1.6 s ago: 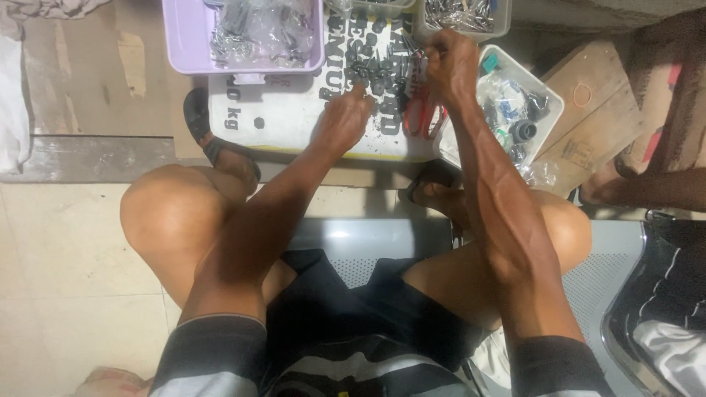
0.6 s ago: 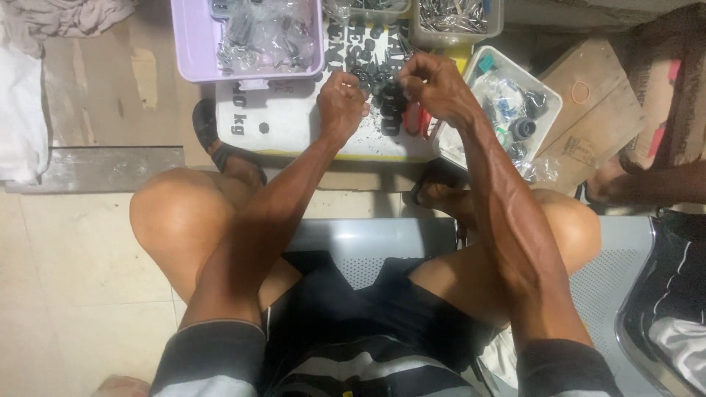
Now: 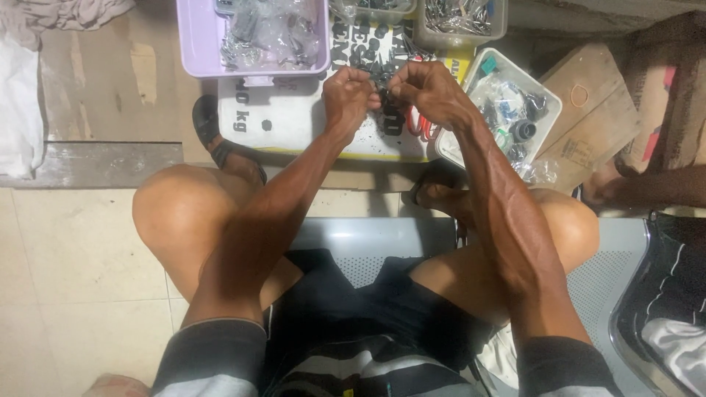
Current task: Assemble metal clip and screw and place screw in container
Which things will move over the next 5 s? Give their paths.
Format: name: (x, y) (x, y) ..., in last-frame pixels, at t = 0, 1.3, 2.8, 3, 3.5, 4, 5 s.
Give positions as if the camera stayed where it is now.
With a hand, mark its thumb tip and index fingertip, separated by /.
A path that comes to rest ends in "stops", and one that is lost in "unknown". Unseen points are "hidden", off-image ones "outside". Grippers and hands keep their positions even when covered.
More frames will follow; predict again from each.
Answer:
left hand: (370, 87)/(369, 79) (371, 106)/(371, 102) (374, 82)/(371, 76) (377, 86)/(378, 79) (379, 84)/(381, 81) (379, 112)/(371, 106) (363, 98)/(371, 106)
right hand: (395, 88)/(396, 95) (411, 97)/(402, 86) (395, 85)/(393, 90) (391, 84)/(391, 90) (395, 71)/(396, 79) (425, 66)/(423, 55) (408, 83)/(413, 89)

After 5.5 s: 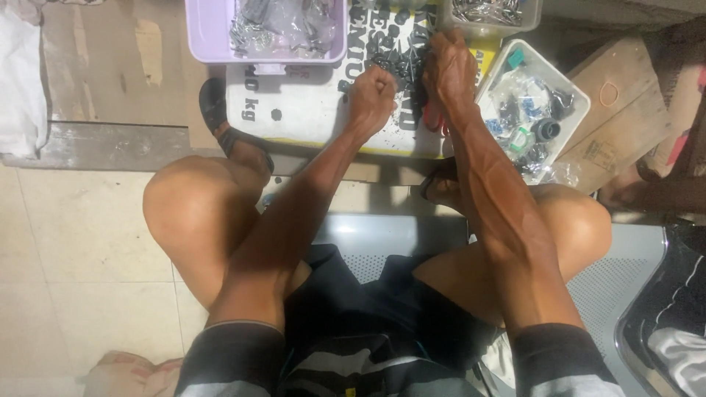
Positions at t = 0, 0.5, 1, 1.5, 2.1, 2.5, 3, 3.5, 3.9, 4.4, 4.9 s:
silver screw: hidden hidden (456, 57) (421, 56) (422, 55) (409, 48) hidden hidden hidden hidden hidden
left hand: (391, 86)/(394, 88) (394, 67)/(396, 72) (418, 35)/(420, 33) (409, 36)/(410, 35) (407, 36)/(411, 35) (400, 46)/(407, 53) (377, 93)/(386, 75) (380, 98)/(382, 85) (376, 103)/(377, 72) (367, 103)/(369, 77) (380, 105)/(389, 105)
right hand: (437, 41)/(433, 37) (445, 48)/(443, 53) (460, 60)/(457, 52) (436, 58)/(430, 55) (436, 55)/(429, 53) (416, 52)/(418, 56) (403, 77)/(399, 50) (406, 66)/(417, 48) (426, 75)/(433, 76) (454, 44)/(443, 44) (447, 62)/(444, 71)

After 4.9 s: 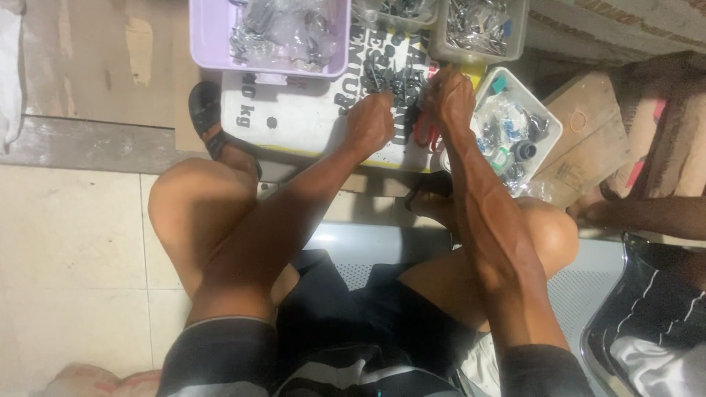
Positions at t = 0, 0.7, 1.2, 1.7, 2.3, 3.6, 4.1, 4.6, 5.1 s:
silver screw: hidden (427, 72) (396, 75) (399, 70) (387, 72) hidden hidden hidden hidden
silver screw: hidden hidden hidden hidden hidden (423, 82) (399, 74) stops
left hand: (377, 115)/(385, 116) (391, 84)/(392, 91) (385, 58)/(389, 61) (386, 68)/(381, 74) (381, 68)/(387, 76) (407, 99)/(407, 100) (390, 66)/(390, 63) (397, 69)/(399, 75) (393, 74)/(398, 76)
right hand: (441, 79)/(437, 88) (435, 68)/(430, 74) (408, 78)/(399, 85) (404, 76)/(403, 75) (394, 75)/(392, 78) (432, 80)/(432, 86) (406, 82)/(406, 95) (410, 78)/(411, 78) (401, 71)/(404, 79)

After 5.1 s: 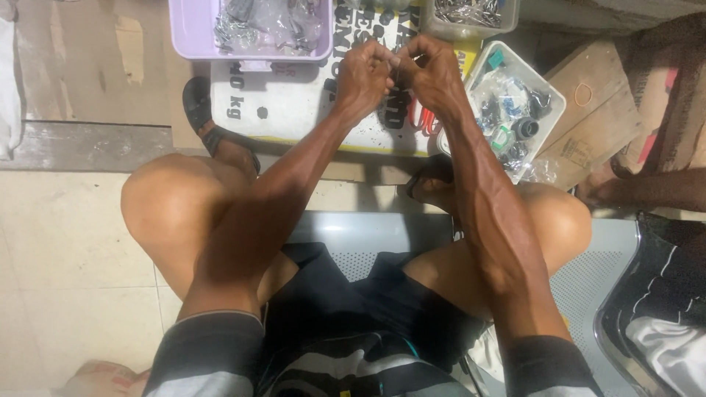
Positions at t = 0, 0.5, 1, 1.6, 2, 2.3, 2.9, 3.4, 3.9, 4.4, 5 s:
silver screw: hidden hidden hidden hidden (423, 40) (416, 42) (399, 55) hidden hidden hidden hidden
left hand: (389, 60)/(394, 62) (366, 69)/(376, 78) (393, 111)/(396, 114) (394, 91)/(399, 105) (389, 54)/(388, 50) (390, 54)/(391, 51) (393, 55)/(399, 54) (357, 82)/(358, 89) (359, 89)/(358, 78) (371, 81)/(370, 77) (400, 51)/(399, 46)
right hand: (396, 56)/(400, 63) (430, 68)/(417, 46) (416, 70)/(414, 73) (445, 54)/(434, 51) (434, 39)/(428, 38) (428, 47)/(422, 50) (401, 58)/(399, 52) (432, 59)/(429, 62) (438, 70)/(438, 74) (436, 70)/(437, 69) (425, 72)/(423, 77)

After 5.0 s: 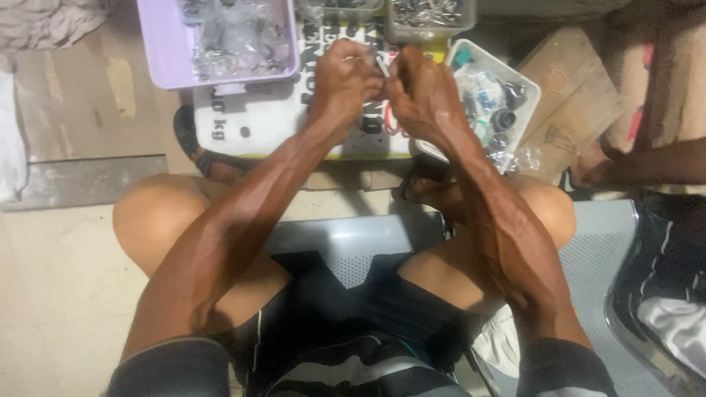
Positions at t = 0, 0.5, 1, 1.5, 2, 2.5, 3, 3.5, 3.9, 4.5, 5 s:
silver screw: hidden hidden hidden hidden hidden (383, 91) (384, 103) (367, 93) (363, 97) hidden hidden
left hand: (372, 61)/(371, 57) (370, 66)/(379, 71) (363, 62)/(368, 65) (327, 142)/(325, 145) (343, 131)/(342, 139) (338, 125)/(342, 127) (368, 97)/(364, 108) (358, 83)/(359, 91) (356, 92)/(360, 100) (344, 106)/(354, 108) (355, 74)/(360, 72)
right hand: (399, 78)/(398, 84) (391, 74)/(391, 84) (374, 70)/(376, 68) (392, 81)/(390, 69) (356, 90)/(349, 95) (380, 93)/(383, 86) (390, 103)/(392, 100) (383, 92)/(375, 94) (370, 98)/(366, 104) (396, 98)/(399, 106) (398, 81)/(392, 95)

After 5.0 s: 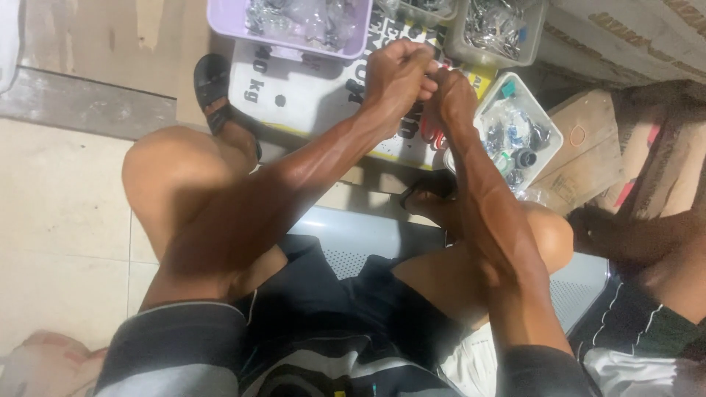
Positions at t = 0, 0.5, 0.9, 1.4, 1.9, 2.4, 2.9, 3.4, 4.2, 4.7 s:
silver screw: hidden (448, 76) (453, 56) (434, 83) (450, 67) (428, 92) hidden hidden hidden hidden
silver screw: hidden hidden hidden hidden hidden hidden hidden hidden (432, 48) (454, 69)
left hand: (425, 56)/(429, 56) (420, 70)/(443, 49) (418, 62)/(421, 75) (393, 76)/(404, 94) (424, 64)/(425, 50) (388, 99)/(396, 105) (393, 90)/(402, 86) (400, 78)/(407, 83) (425, 46)/(425, 50) (388, 87)/(391, 95)
right hand: (447, 79)/(436, 91) (455, 82)/(460, 80) (457, 61)/(459, 61) (428, 93)/(433, 86) (448, 71)/(450, 68) (437, 98)/(438, 94) (438, 83)/(436, 82) (439, 73)/(429, 79) (446, 50)/(441, 50) (456, 76)/(458, 74)

